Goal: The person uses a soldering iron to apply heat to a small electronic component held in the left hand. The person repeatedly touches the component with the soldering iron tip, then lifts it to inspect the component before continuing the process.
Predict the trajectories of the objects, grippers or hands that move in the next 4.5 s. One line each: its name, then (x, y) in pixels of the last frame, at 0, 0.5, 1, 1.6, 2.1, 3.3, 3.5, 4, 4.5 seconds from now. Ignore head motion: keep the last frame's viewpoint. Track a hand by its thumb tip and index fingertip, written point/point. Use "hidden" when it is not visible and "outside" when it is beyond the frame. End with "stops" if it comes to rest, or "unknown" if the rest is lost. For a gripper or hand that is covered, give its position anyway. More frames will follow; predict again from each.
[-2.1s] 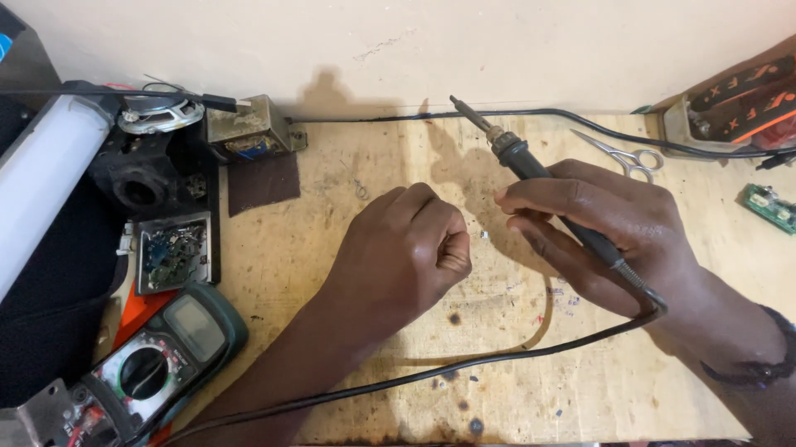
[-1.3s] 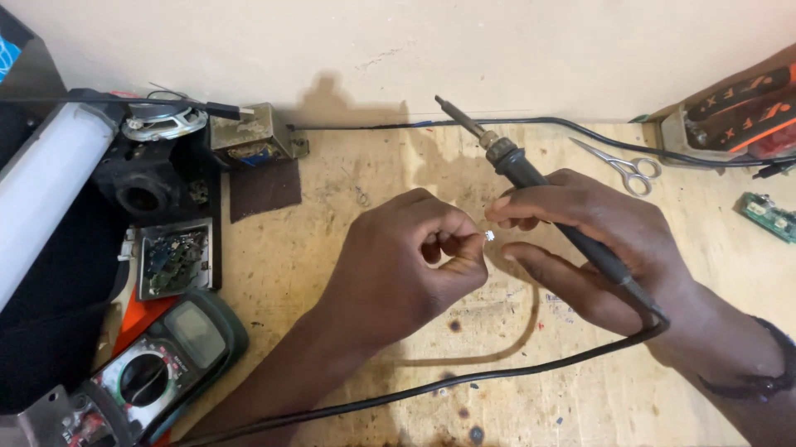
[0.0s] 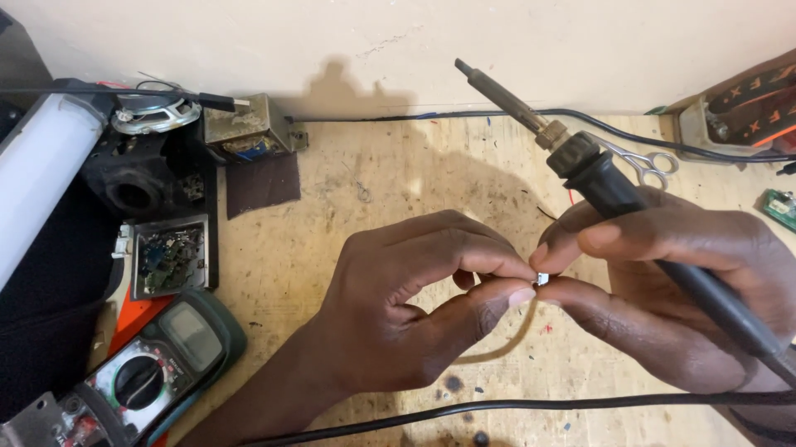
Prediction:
soldering iron: (607, 189) (611, 190) (610, 154) (598, 154) (492, 208) (508, 181) (479, 212) (590, 144) (598, 155)
small silver electronic component: (542, 278) (545, 279) (477, 269) (458, 272) stops
thin piece of solder wire: (362, 191) (362, 191) hidden hidden hidden (415, 221) (408, 216) hidden hidden
left hand: (525, 288)/(528, 275) (521, 282)/(530, 277) (464, 262)/(474, 261) (363, 186)/(379, 179) (353, 199)/(366, 200) (435, 234)/(440, 220) (433, 225)/(428, 205) (426, 252)/(430, 254) (409, 208)/(418, 185)
right hand: (554, 312)/(582, 236) (563, 312)/(584, 239) (559, 277)/(581, 197) (672, 234)/(593, 173) (490, 271)/(475, 244) (492, 241)/(490, 218) (462, 263)/(459, 240) (585, 177)/(565, 164) (613, 172)/(583, 144)

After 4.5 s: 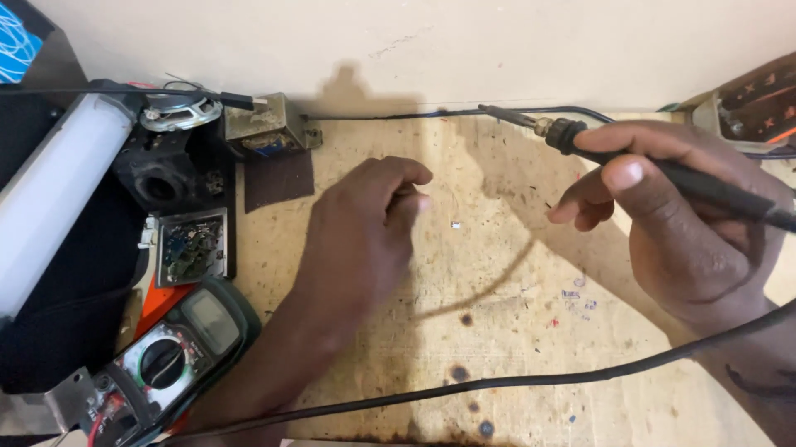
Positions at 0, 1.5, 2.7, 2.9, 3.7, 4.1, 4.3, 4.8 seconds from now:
soldering iron: (603, 148) (616, 130) (608, 134) (606, 136) (618, 208) (602, 201) (605, 197) (609, 190)
thin piece of solder wire: hidden (481, 235) hidden hidden (414, 207) hidden hidden hidden
left hand: (419, 202)/(428, 180) (491, 233)/(465, 245) (466, 229)/(465, 227) (453, 226)/(446, 244) (424, 213)/(440, 187) (456, 235)/(477, 205) (437, 231)/(481, 205) (428, 243)/(462, 225)
right hand: (617, 164)/(589, 138) (644, 160)/(601, 131) (630, 163)/(595, 135) (629, 161)/(590, 137) (674, 171)/(630, 198) (627, 213)/(610, 188) (625, 208)/(610, 181) (632, 206)/(618, 179)

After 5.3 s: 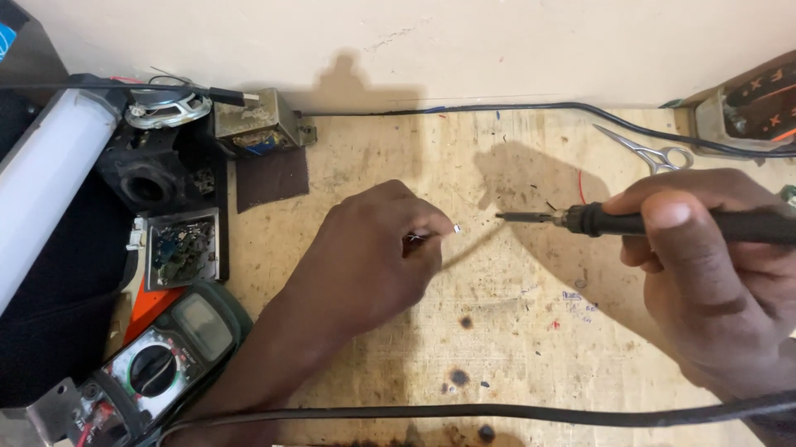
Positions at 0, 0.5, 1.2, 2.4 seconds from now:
soldering iron: (622, 223) (599, 226) (589, 215) (577, 178)
thin piece of solder wire: (414, 238) (429, 227) (427, 228) (445, 231)
left hand: (429, 240)/(451, 232) (440, 229)/(444, 233) (423, 225)/(437, 238) (438, 236)/(431, 253)
right hand: (669, 195)/(624, 208) (631, 201)/(600, 209) (593, 221)/(592, 199) (606, 144)/(592, 163)

